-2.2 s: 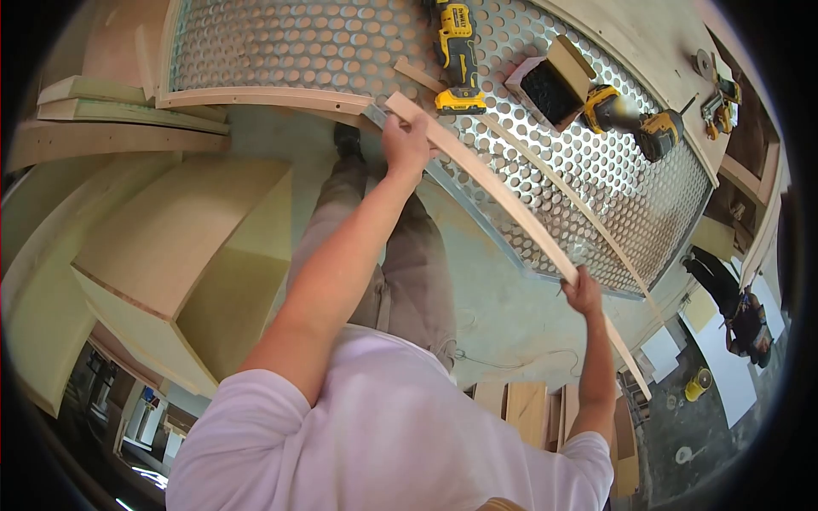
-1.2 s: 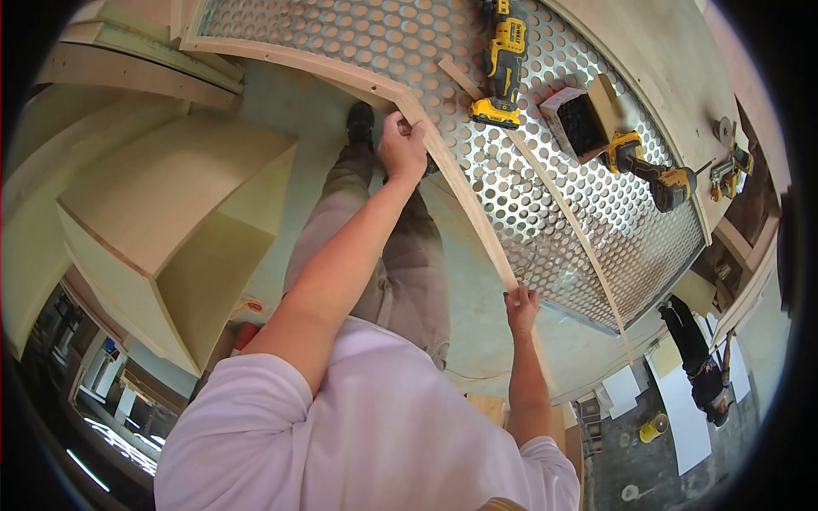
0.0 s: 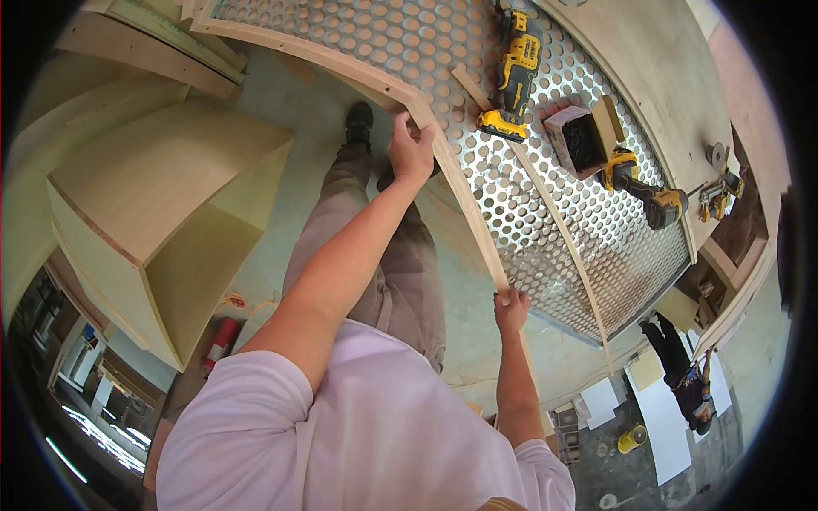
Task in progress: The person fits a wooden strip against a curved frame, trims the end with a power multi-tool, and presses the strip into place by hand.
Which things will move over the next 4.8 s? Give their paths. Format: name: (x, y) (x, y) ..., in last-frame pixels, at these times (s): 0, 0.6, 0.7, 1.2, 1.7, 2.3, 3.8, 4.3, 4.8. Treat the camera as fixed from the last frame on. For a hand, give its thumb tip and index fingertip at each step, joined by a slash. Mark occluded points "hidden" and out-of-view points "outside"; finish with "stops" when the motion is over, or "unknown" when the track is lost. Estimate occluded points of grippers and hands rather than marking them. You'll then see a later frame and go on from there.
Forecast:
long wide wooden strip: (482, 233) (482, 231) (482, 231) (484, 232) (484, 232) (484, 233) (504, 224) (523, 213) (521, 223)
left hand: (433, 130)/(413, 116) (433, 130)/(415, 116) (433, 130)/(416, 116) (433, 130)/(415, 115) (433, 131)/(415, 116) (434, 131)/(415, 116) (452, 139)/(453, 127) (457, 150)/(472, 135) (420, 169)/(436, 150)
right hand: (497, 297)/(509, 287) (496, 296)/(508, 290) (496, 295)/(507, 289) (496, 295)/(508, 288) (495, 295)/(507, 289) (495, 294)/(508, 289) (516, 289)/(529, 277) (546, 242)/(558, 233) (494, 82)/(530, 86)

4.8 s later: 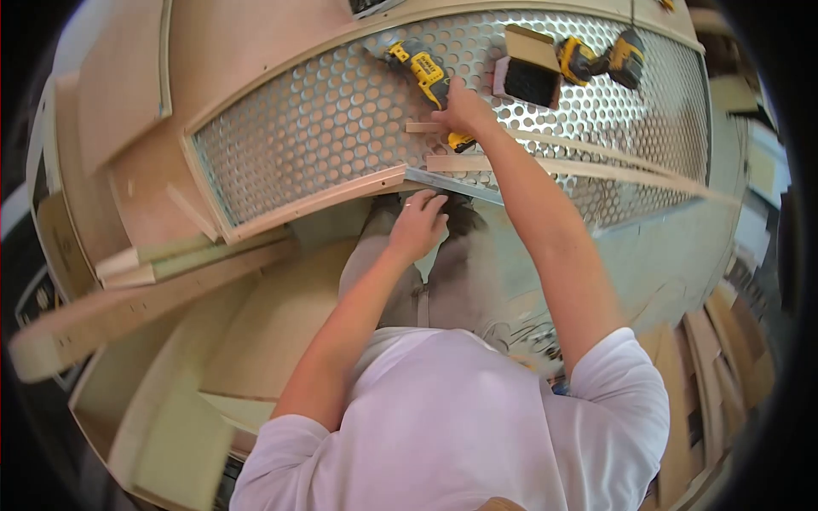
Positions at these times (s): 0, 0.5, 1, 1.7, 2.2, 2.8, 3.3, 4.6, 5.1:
yellow and black oscillating multi-tool: (435, 87) (440, 254) (432, 255) (432, 254) (435, 252) (437, 247) (437, 245) (438, 238) (440, 233)
left hand: (444, 218)/(443, 197) (438, 217)/(442, 230) (441, 230)/(443, 240) (440, 228)/(442, 239) (441, 224)/(442, 236) (441, 218)/(445, 232) (441, 216)/(444, 232) (440, 208)/(442, 226) (440, 199)/(445, 215)
right hand: (431, 115)/(455, 86) (420, 280)/(456, 266) (417, 275)/(457, 256) (418, 272)/(455, 257) (419, 270)/(457, 253) (420, 261)/(455, 252) (420, 259)/(456, 251) (418, 250)/(453, 245) (421, 241)/(456, 237)

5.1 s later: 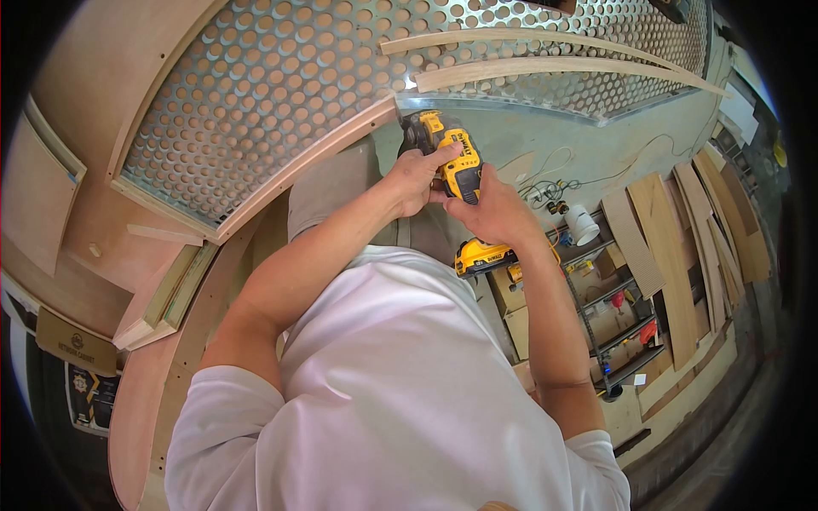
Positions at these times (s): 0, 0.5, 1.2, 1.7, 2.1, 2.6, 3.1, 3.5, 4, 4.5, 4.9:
long wide wooden strip: (552, 64) (552, 64) (552, 64) (552, 64) (552, 64) (552, 64) (552, 64) (552, 64) (542, 90) (520, 120) (520, 121)
yellow and black oscillating multi-tool: (463, 179) (465, 172) (470, 160) (476, 139) (478, 127) (525, 95) outside outside stops
left hand: (459, 145)/(462, 153) (460, 138)/(463, 149) (460, 128)/(465, 140) (461, 108)/(469, 120) (459, 106)/(468, 126) (400, 97)/(388, 94) (400, 99)/(379, 99) (407, 88)/(396, 91) (455, 95)/(432, 101) (422, 103)/(401, 111) (415, 107)/(403, 107)
right hand: (451, 205)/(482, 182) (455, 198)/(484, 174) (454, 190)/(487, 164) (466, 170)/(490, 165) (465, 166)/(504, 160) (513, 139)/(545, 88) (421, 24)/outside (531, 74)/(532, 54) (590, 95)/(585, 76) (557, 130)/(553, 109) (553, 129)/(548, 108)

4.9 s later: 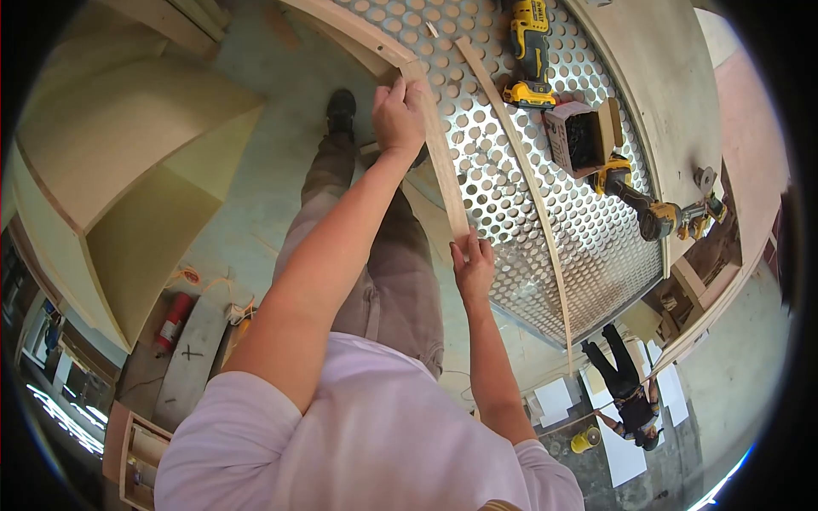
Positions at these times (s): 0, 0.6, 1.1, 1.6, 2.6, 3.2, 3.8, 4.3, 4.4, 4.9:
long wide wooden strip: (452, 202) (453, 197) (454, 198) (475, 204) (490, 205) (431, 220) (426, 222) (444, 221) stops
yellow and black oscillating multi-tool: (530, 45) (530, 45) (530, 45) (530, 45) (531, 54) (545, 127) (504, 65) (512, 67) (512, 66) (506, 55)
left hand: (420, 85)/(408, 79) (415, 87)/(408, 84) (413, 85)/(407, 84) (425, 103)/(407, 96) (431, 112)/(439, 115) (387, 117)/(389, 123) (408, 113)/(405, 124) (425, 105)/(425, 121) stops
right hand: (453, 248)/(472, 226) (459, 248)/(475, 224) (457, 247)/(474, 221) (490, 269)/(506, 236) (505, 52)/(521, 64) (546, 180)/(549, 100) (526, 99)/(507, 50) (536, 101)/(521, 55) (537, 99)/(521, 53) (531, 83)/(502, 37)

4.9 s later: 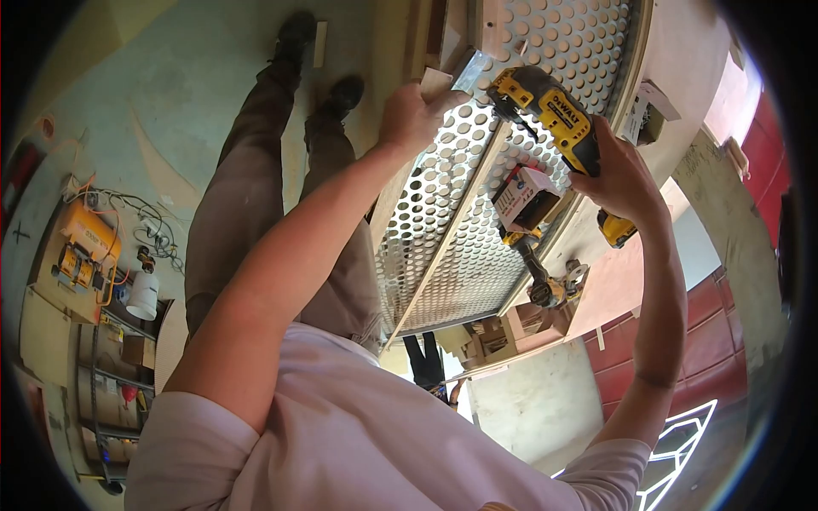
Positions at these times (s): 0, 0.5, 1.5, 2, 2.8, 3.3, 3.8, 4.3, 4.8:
long wide wooden strip: (386, 207) (383, 208) (383, 213) (382, 214) (383, 216) (384, 215) (405, 213) (414, 192) (407, 190)
yellow and black oscillating multi-tool: (575, 138) (574, 128) (569, 124) (566, 121) (562, 115) (554, 109) (598, 83) (569, 91) (569, 91)
left hand: (467, 98)/(442, 111) (470, 100)/(444, 111) (469, 106)/(438, 111) (468, 106)/(440, 112) (467, 108)/(437, 113) (467, 109)/(437, 114) (463, 95)/(454, 91) (494, 78)/(468, 62) (493, 75)/(470, 61)
right hand: (579, 179)/(589, 128) (581, 168)/(591, 122) (577, 162)/(585, 116) (572, 160)/(581, 112) (571, 152)/(575, 102) (561, 149)/(566, 98) (567, 81)/(582, 89) (359, 259)/(384, 251) (353, 264)/(378, 250)

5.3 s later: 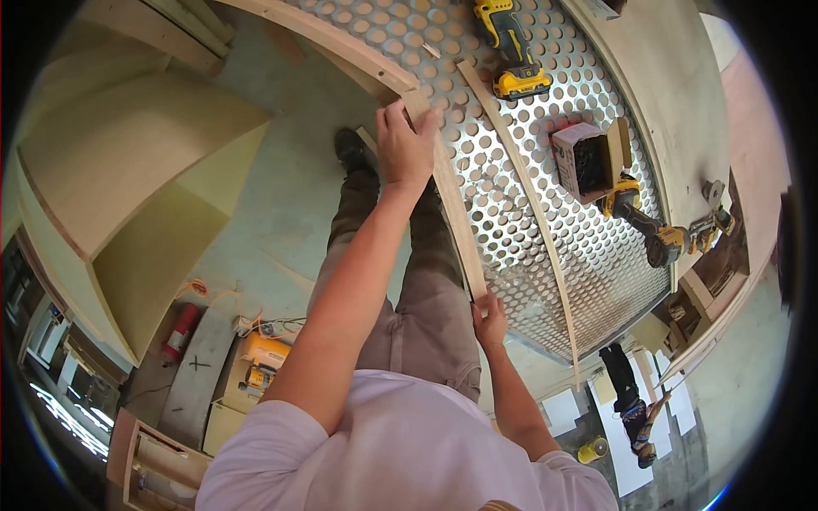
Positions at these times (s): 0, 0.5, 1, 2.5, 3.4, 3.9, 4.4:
long wide wooden strip: (461, 226) (462, 232) (457, 246) (456, 229) (456, 220) (445, 225) (456, 230)
left hand: (438, 113)/(406, 107) (437, 119)/(404, 110) (435, 120)/(392, 106) (438, 108)/(408, 99) (424, 90)/(418, 85) (388, 25)/(370, 46) (441, 117)/(403, 101)
right hand: (473, 306)/(489, 287) (480, 315)/(492, 296) (470, 320)/(481, 305) (467, 298)/(479, 282) stops

